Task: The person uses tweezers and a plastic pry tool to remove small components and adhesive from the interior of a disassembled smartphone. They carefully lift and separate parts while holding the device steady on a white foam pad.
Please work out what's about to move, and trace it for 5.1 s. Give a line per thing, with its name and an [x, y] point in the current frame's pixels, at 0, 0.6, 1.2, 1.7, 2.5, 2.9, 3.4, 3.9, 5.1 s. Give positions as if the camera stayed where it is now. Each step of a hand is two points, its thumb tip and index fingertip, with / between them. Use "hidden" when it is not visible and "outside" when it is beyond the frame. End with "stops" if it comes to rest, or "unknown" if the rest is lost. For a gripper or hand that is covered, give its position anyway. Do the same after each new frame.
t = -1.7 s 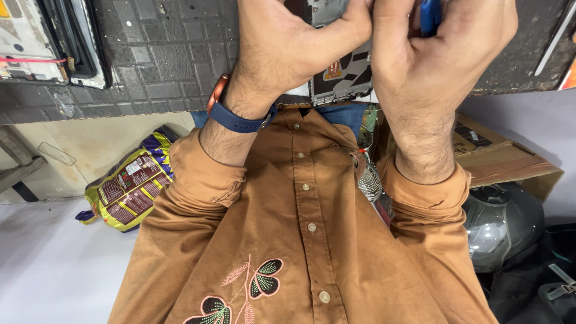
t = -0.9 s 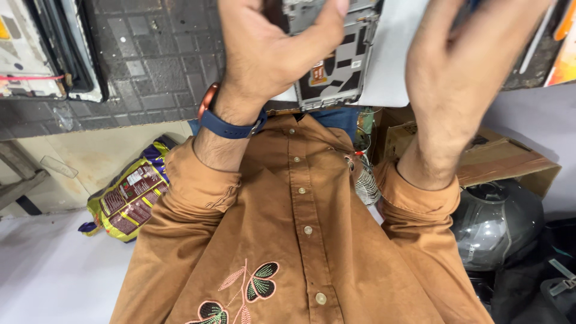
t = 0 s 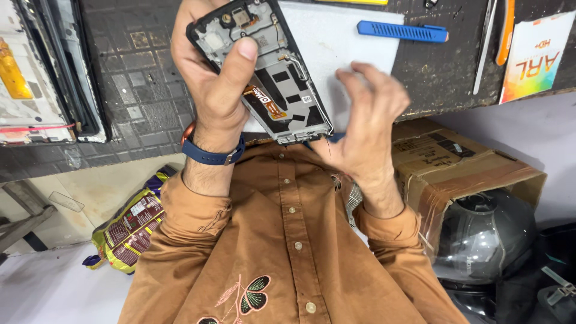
disassembled smartphone frame: [266, 73] [271, 81] [276, 77] [288, 86] [291, 86] [294, 84] [296, 86] [308, 92] [306, 96]
metal tweezers: [485, 45] [485, 45] [485, 45] [485, 45] [492, 59] [434, 77] [430, 98] [438, 57] [366, 26]
small black phone speaker component: [240, 17] [267, 31] [272, 11] [297, 29] [302, 29] [308, 28] [311, 30] [330, 55] [334, 59]
left hand: [250, 43]/[231, 31] [263, 53]/[258, 41] [264, 34]/[295, 14] [290, 42]/[311, 22] [293, 46]/[316, 29] [297, 42]/[320, 29] [299, 46]/[323, 32] [321, 69]/[340, 47] [323, 72]/[339, 51]
right hand: [303, 128]/[346, 73] [327, 110]/[325, 67] [331, 109]/[328, 77] [442, 64]/[467, 37] [488, 73]/[507, 55] [435, 89]/[444, 78] [414, 98]/[412, 87] [385, 60]/[407, 53] [369, 18]/[362, 27]

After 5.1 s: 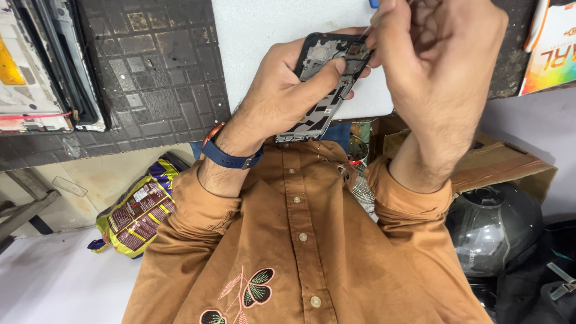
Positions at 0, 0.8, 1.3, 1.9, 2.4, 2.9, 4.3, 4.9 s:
metal tweezers: [396, 13] [440, 39] [356, 30] [348, 34] [352, 37] [355, 39] [355, 61] [353, 61]
small black phone speaker component: [355, 49] [351, 45] [352, 43] [349, 45] [351, 47] [355, 45] hidden [356, 37]
left hand: [342, 62]/[361, 40] [341, 61]/[361, 37] [337, 60]/[356, 41] [336, 59]/[356, 52] [339, 57]/[358, 57] [339, 50]/[358, 53] [339, 55]/[348, 44] [324, 48]/[346, 47]
right hand: [401, 4]/[391, 14] [385, 29]/[393, 25] [390, 9]/[384, 15] [389, 5]/[375, 19] outside/[370, 22] [384, 4]/[371, 19] [349, 47]/[360, 29] [345, 43]/[362, 30]

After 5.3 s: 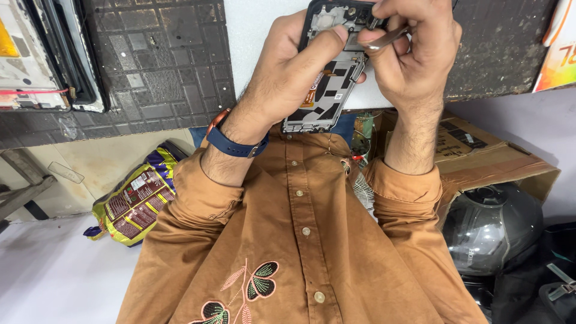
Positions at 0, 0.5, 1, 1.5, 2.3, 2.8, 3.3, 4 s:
metal tweezers: [392, 37] [491, 52] [546, 72] [491, 37] outside hidden hidden [400, 72]
small black phone speaker component: [375, 22] [428, 39] [497, 43] hidden hidden hidden hidden hidden
left hand: [342, 31]/[364, 30] [341, 27]/[367, 30] [336, 25]/[370, 19] [337, 19]/outside [333, 21]/outside [330, 18]/outside [330, 14]/[367, 4] [333, 14]/[358, 13]
right hand: [361, 26]/[389, 12] [421, 66]/[446, 21] [490, 77]/[506, 24] outside outside/[442, 4] outside outside [375, 47]/[382, 35]

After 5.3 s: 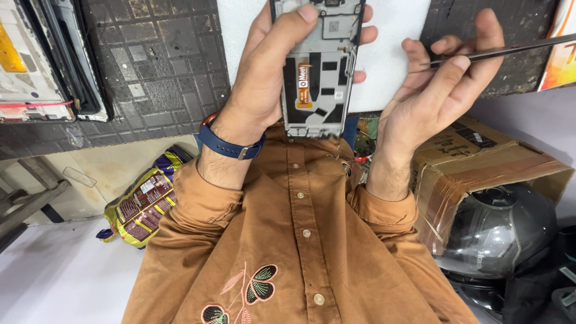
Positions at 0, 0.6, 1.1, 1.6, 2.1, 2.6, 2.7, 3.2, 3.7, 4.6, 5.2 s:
disassembled smartphone frame: [316, 59] [315, 55] [315, 57] [316, 56] [312, 48] [310, 50] [307, 51] [310, 72] stops
metal tweezers: [504, 51] [491, 56] [490, 56] [488, 62] [493, 51] [484, 58] [482, 58] [475, 68] stops
left hand: [304, 10]/outside [300, 6]/[341, 2] [292, 5]/[343, 6] [293, 7]/[340, 7] [293, 1]/outside outside outside [259, 2]/[338, 0] [267, 19]/[340, 3] [265, 0]/[347, 3] [303, 64]/outside
right hand: [462, 55]/[489, 23] [462, 44]/[471, 24] [454, 55]/[459, 40] [457, 59]/[459, 44] [445, 53]/[447, 44] [445, 50]/[448, 39] [445, 53]/[448, 41] [442, 60]/[442, 53] [446, 62]/[449, 53] [443, 59]/[443, 49] [443, 64]/[445, 56]

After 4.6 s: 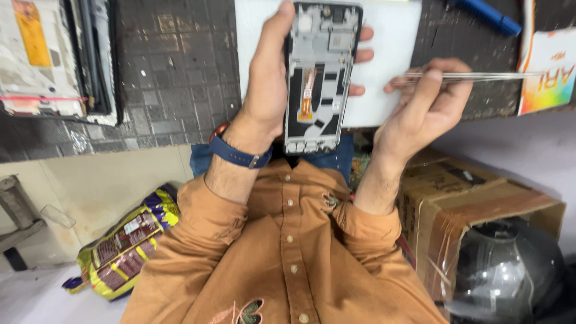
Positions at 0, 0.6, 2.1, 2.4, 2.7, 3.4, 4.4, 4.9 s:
disassembled smartphone frame: [320, 77] [320, 75] [333, 74] [334, 75] [334, 74] [332, 76] [327, 81] [323, 84]
metal tweezers: [470, 76] [474, 78] [454, 6] [450, 9] [449, 3] outside [490, 44] [461, 48]
left hand: [281, 7]/[352, 15] [313, 65]/[342, 10] [331, 59]/[347, 20] [330, 66]/[346, 22] [332, 69]/[346, 22] [334, 72]/[346, 26] [322, 76]/[338, 24] [314, 78]/[329, 16]
right hand: [439, 68]/[439, 60] [439, 75]/[440, 67] [388, 41]/[389, 46] [389, 42]/[391, 50] [383, 39]/[385, 48] [366, 19]/[368, 30] [490, 81]/[496, 64] [480, 40]/[496, 20]

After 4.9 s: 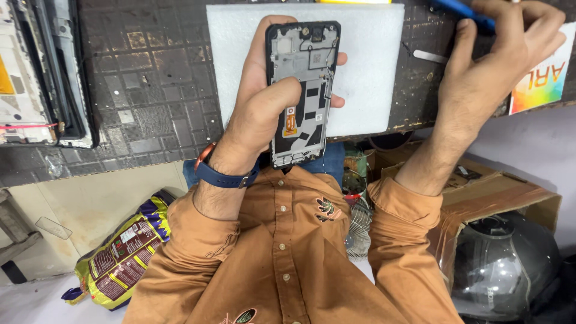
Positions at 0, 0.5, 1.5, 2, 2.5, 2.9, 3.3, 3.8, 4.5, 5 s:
disassembled smartphone frame: [301, 95] [286, 86] [301, 85] [281, 82] [282, 85] [290, 82] [290, 78] [290, 81] [298, 80] [303, 78]
blue plastic pry tool: [464, 11] [525, 21] [513, 32] [524, 22] [469, 24] [423, 23] [410, 66] [412, 60] [397, 107] [390, 109]
left hand: [291, 89]/[300, 26] [274, 43]/[282, 6] [335, 69]/[335, 36] [298, 125]/[250, 39] [301, 125]/[254, 43] [303, 122]/[264, 47] [321, 106]/[319, 72] [344, 94]/[338, 92] [308, 117]/[293, 63] [309, 118]/[295, 62]
right hand: [465, 38]/[479, 18] [518, 27]/[548, 11] [497, 25]/[543, 4] [509, 32]/[554, 3] [461, 32]/[471, 8] [432, 35]/[431, 11] [384, 73]/[431, 50] [364, 86]/[394, 70] [353, 100]/[357, 90] [354, 105]/[352, 96]

